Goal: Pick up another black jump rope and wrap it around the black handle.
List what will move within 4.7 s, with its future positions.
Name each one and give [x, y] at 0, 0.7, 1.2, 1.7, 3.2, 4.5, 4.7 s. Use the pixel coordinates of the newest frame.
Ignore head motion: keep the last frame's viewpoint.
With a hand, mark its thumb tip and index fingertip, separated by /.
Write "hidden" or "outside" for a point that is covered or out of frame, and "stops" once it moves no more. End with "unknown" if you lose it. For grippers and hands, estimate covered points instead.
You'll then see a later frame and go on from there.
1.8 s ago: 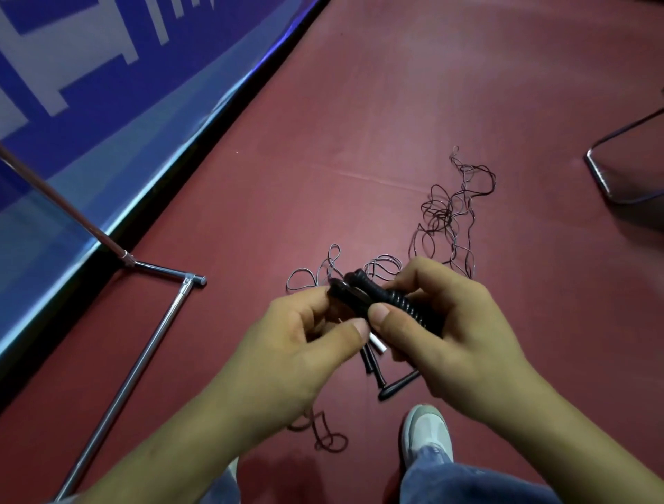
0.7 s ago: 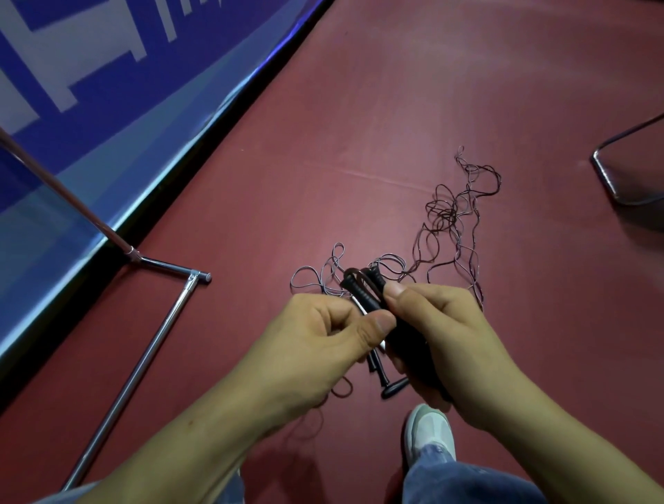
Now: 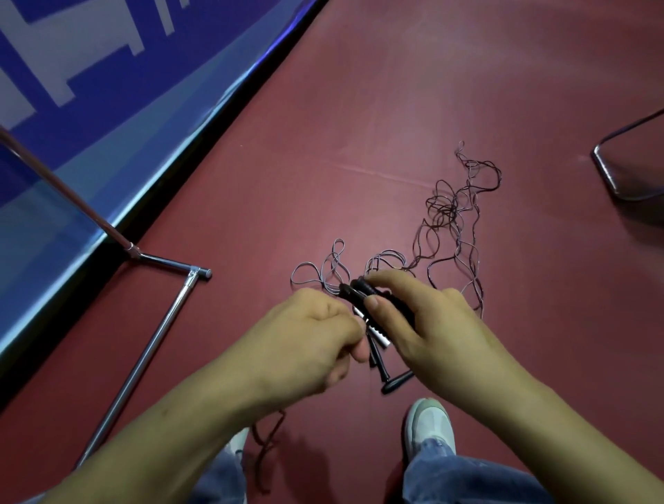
black jump rope: [394, 310] [358, 367] [354, 390] [366, 377] [401, 319] [366, 386] [387, 355]
left hand: [355, 324]/[359, 361] [353, 344]/[334, 336] [353, 340]/[326, 357] [369, 324]/[361, 317] [342, 326]/[345, 364] [347, 342]/[313, 363] [369, 324]/[337, 364]
right hand: [369, 298]/[362, 282] [324, 380]/[342, 364] [314, 425]/[365, 409] [329, 403]/[374, 398] [363, 328]/[369, 295] [308, 421]/[340, 384] [331, 373]/[349, 355]

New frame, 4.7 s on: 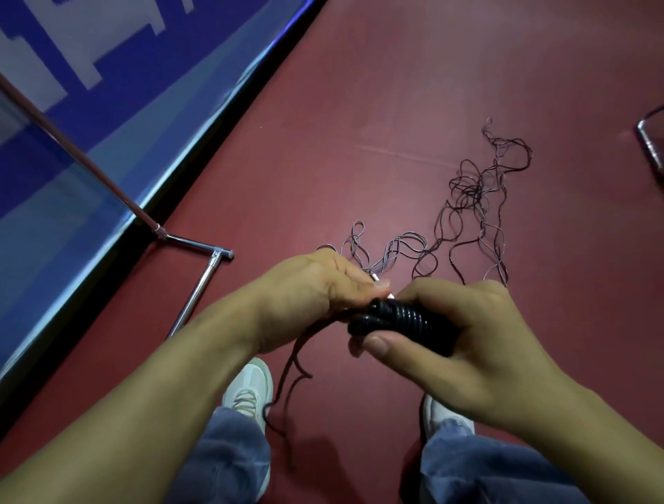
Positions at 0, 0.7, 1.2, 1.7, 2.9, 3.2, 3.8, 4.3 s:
black jump rope: [417, 325] [465, 259] [448, 282] [442, 261] [366, 389] [370, 390] [397, 354] [419, 333]
left hand: [398, 295]/[366, 334] [436, 313]/[408, 324] [397, 273]/[406, 286] [399, 254]/[371, 296] [359, 376]/[362, 357] [384, 371]/[369, 345] [396, 309]/[388, 331] [407, 268]/[423, 303]
right hand: [362, 340]/[378, 326] [425, 244]/[426, 255] [435, 226]/[416, 245] [394, 247]/[398, 255] [321, 406]/[342, 366] [322, 411]/[335, 375] [350, 388]/[384, 347] unknown

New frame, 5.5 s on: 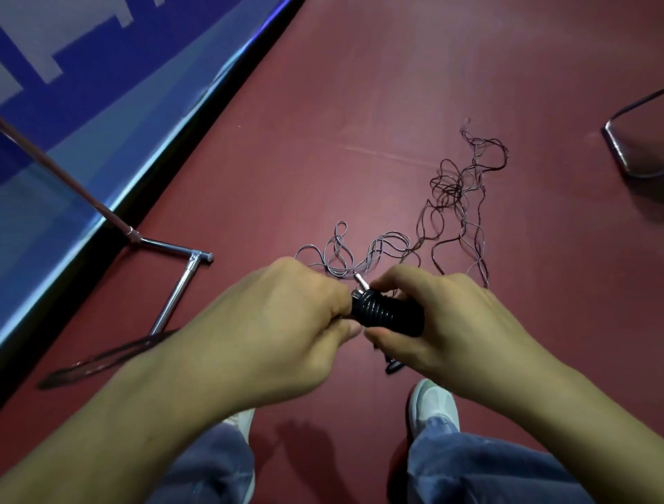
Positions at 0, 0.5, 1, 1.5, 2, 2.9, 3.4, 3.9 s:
black jump rope: [396, 314] [386, 308] [395, 325] [377, 352] [387, 324] [383, 356] [405, 316] [425, 279]
left hand: [360, 324]/[325, 331] [362, 297]/[351, 325] [330, 280]/[350, 336] [258, 186]/[351, 249] [359, 272]/[397, 276] [369, 264]/[371, 296] unknown
right hand: [365, 331]/[370, 284] [350, 317]/[372, 281] [341, 350]/[373, 330] [323, 387]/[365, 348] [356, 361]/[387, 338] unknown

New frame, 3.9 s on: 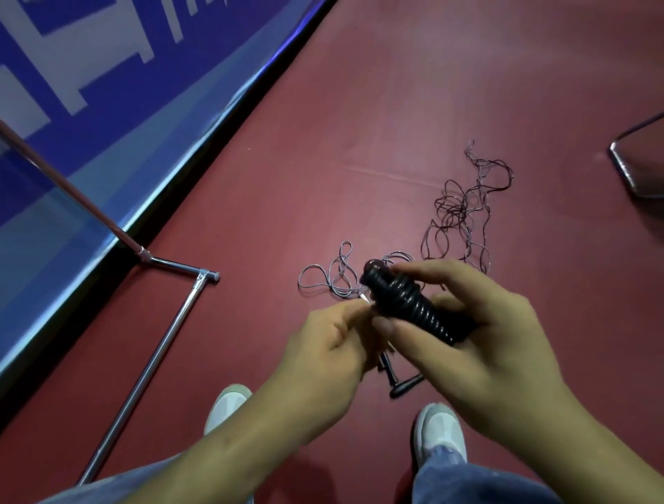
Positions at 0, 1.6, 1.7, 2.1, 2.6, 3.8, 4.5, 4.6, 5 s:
black jump rope: [423, 310] [363, 405] [366, 400] [389, 369] [415, 335] [364, 365] [356, 391] [357, 381] [360, 376]
left hand: [379, 322]/[389, 347] [362, 368]/[347, 367] [366, 357]/[350, 359] unknown

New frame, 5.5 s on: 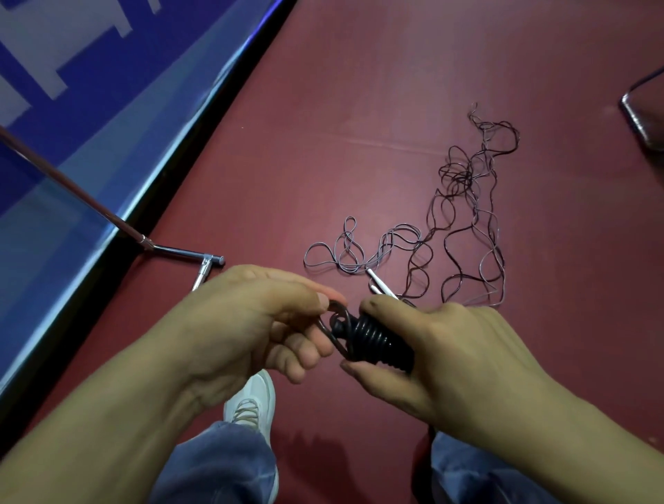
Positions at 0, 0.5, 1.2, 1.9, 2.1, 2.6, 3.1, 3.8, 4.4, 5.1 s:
black jump rope: [380, 348] [381, 348] [379, 358] [379, 364] [383, 350] [385, 339] [395, 326] [391, 326] [397, 319] [391, 314]

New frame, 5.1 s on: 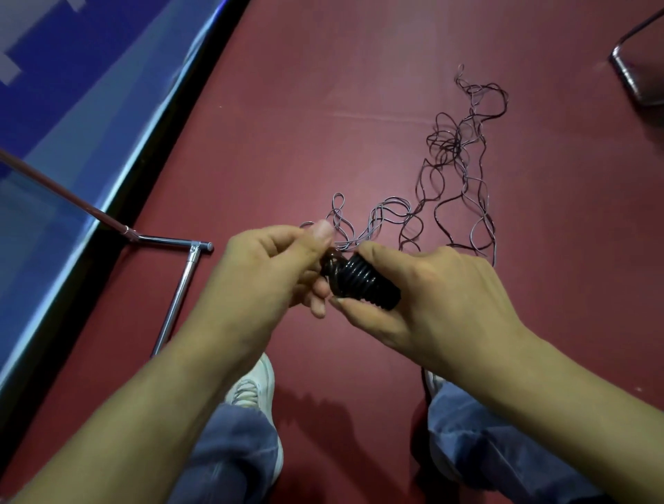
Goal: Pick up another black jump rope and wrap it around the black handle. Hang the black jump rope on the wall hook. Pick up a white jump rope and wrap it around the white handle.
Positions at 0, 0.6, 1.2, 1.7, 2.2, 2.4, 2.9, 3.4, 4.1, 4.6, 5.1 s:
black jump rope: [369, 284] [346, 311] [330, 283] outside hidden hidden hidden hidden hidden hidden hidden
left hand: [334, 234]/[336, 255] [329, 254]/[333, 263] [299, 212]/[306, 225] unknown
right hand: [334, 299]/[365, 272] [306, 337]/[352, 309] [298, 302]/[298, 229] outside unknown

